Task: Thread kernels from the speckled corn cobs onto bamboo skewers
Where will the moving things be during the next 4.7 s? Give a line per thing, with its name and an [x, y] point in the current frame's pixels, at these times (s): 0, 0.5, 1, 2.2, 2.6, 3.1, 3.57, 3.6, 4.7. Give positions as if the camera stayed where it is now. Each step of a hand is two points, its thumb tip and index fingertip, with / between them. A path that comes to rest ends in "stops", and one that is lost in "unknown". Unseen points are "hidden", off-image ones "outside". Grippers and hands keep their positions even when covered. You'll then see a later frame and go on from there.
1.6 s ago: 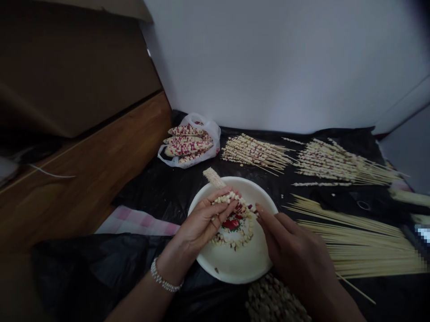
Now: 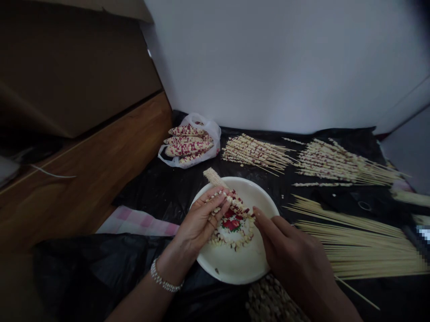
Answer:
bamboo skewer with corn kernels: [257, 217] [259, 220] [258, 221] [255, 219] [255, 221] [252, 220] [252, 218] [252, 218] [254, 235]
handful of corn kernels: [216, 207] [214, 207] [216, 209] [215, 208] [217, 209] [219, 211] [221, 212] [221, 211] [225, 219]
left hand: [225, 197]/[221, 189] [227, 198]/[223, 192] [223, 197]/[220, 190] [223, 198]/[221, 188] [226, 198]/[224, 189] [227, 198]/[225, 193] [229, 197]/[228, 188] [227, 196]/[228, 188] [212, 189]/[238, 192]
right hand: [270, 231]/[254, 210] [276, 235]/[256, 212] [272, 234]/[254, 213] [269, 236]/[252, 213] [268, 235]/[251, 213] [264, 234]/[250, 211] [263, 233]/[250, 210] [263, 230]/[250, 210] [246, 235]/[239, 232]

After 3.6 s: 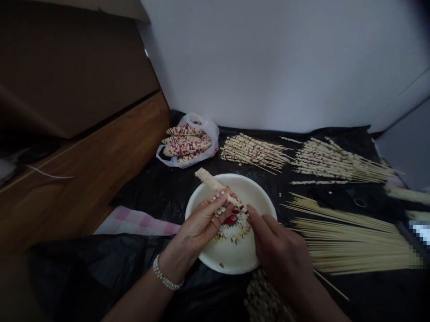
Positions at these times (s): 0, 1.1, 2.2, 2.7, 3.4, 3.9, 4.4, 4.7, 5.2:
bamboo skewer with corn kernels: [250, 216] [252, 232] [272, 207] [284, 203] [279, 204] [277, 203] [278, 209] [252, 239] [267, 225]
handful of corn kernels: [220, 209] [223, 217] hidden hidden hidden [232, 216] [232, 222] [235, 231] [239, 230]
left hand: [225, 194]/[226, 187] [210, 187]/[236, 190] [232, 221]/[232, 227] [260, 269]/[240, 251] [245, 204]/[234, 229] [235, 202]/[248, 199] [233, 218]/[253, 204] [227, 195]/[258, 213] [243, 215]/[251, 212]
right hand: [261, 227]/[248, 208] [244, 233]/[237, 229] [271, 210]/[264, 207] [282, 209]/[275, 206] [279, 210]/[273, 211] [279, 211]/[273, 210] [277, 215]/[271, 212] [249, 239]/[241, 227] [260, 223]/[252, 217]

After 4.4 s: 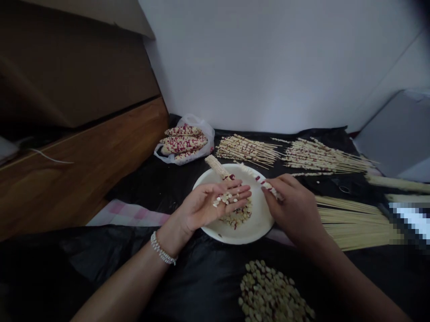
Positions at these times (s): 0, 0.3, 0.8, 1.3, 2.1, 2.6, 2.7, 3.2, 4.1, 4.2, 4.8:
bamboo skewer with corn kernels: [267, 186] [243, 213] [258, 201] [259, 189] [251, 194] stops
handful of corn kernels: [225, 199] [228, 207] [232, 207] [220, 193] [212, 190] stops
left hand: [226, 193]/[244, 182] [220, 175]/[248, 189] [235, 193]/[242, 189] [225, 183]/[228, 179] [219, 180]/[218, 172] [220, 179]/[217, 171] [222, 180]/[217, 171] [224, 181]/[222, 174] [221, 180]/[225, 173] [221, 180]/[224, 174] [220, 180]/[221, 174]
right hand: [266, 191]/[261, 190] [241, 213]/[233, 204] [251, 199]/[243, 196] [256, 194]/[249, 188] [253, 198]/[244, 197] [253, 199]/[246, 197] [253, 199]/[247, 198] [255, 201]/[248, 193] stops

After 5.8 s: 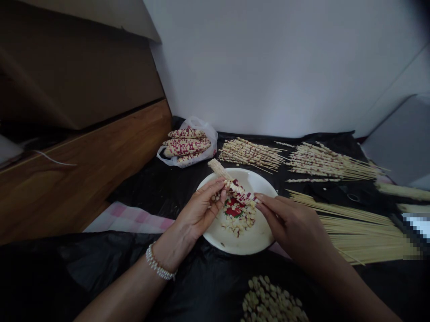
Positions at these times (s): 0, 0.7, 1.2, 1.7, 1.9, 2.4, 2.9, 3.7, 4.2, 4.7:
left hand: [224, 185]/[223, 179] [223, 186]/[224, 179] [225, 186]/[225, 180] [228, 187]/[226, 180] [229, 187]/[227, 181] [225, 185]/[225, 179] [226, 186]/[225, 178] [218, 180]/[224, 177] [212, 174]/[221, 172] [214, 177]/[221, 176]
right hand: [260, 208]/[253, 200] [261, 207]/[255, 200] [261, 209]/[253, 200] [260, 209]/[251, 199] [260, 209]/[252, 198] [266, 206]/[263, 186] [291, 220]/[280, 220] [278, 223]/[267, 222] [278, 226]/[270, 225] [277, 226]/[267, 222]

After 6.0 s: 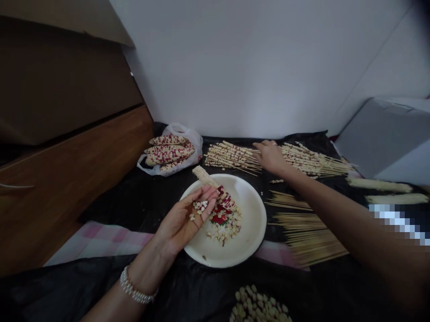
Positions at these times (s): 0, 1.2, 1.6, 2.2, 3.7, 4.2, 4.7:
pile of loose corn kernels: [258, 306] [268, 311] [281, 318] [281, 318] [251, 292] [270, 279] [270, 279]
black plastic sheet: [189, 293] [189, 293] [195, 317] outside [193, 313] hidden hidden
left hand: [202, 194]/[208, 186] [205, 195]/[210, 186] [206, 195]/[212, 186] [205, 195]/[210, 186] [172, 198]/[164, 208] unknown
right hand: [252, 153]/[253, 146] [296, 293]/[272, 272] outside outside [266, 292]/[250, 272] [271, 220]/[267, 206] [250, 218]/[253, 219]

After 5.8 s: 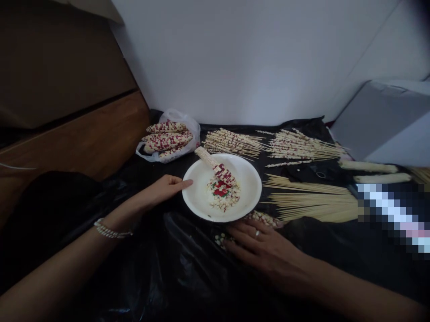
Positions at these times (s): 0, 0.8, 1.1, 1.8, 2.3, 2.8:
pile of loose corn kernels: [252, 225] [265, 206] [272, 195] stops
black plastic sheet: [198, 259] [207, 255] [205, 256] [207, 257] [211, 254] [211, 254]
left hand: [194, 181]/[183, 193] [190, 175]/[183, 191] [183, 188]/[180, 204] [194, 195]/[186, 213] [169, 185]/[171, 196] [193, 169]/[199, 161]
right hand: [245, 261]/[225, 246] [262, 206]/[255, 192] [259, 229]/[250, 216] [236, 250]/[226, 218] [289, 227]/[280, 204] [285, 184]/[282, 187]

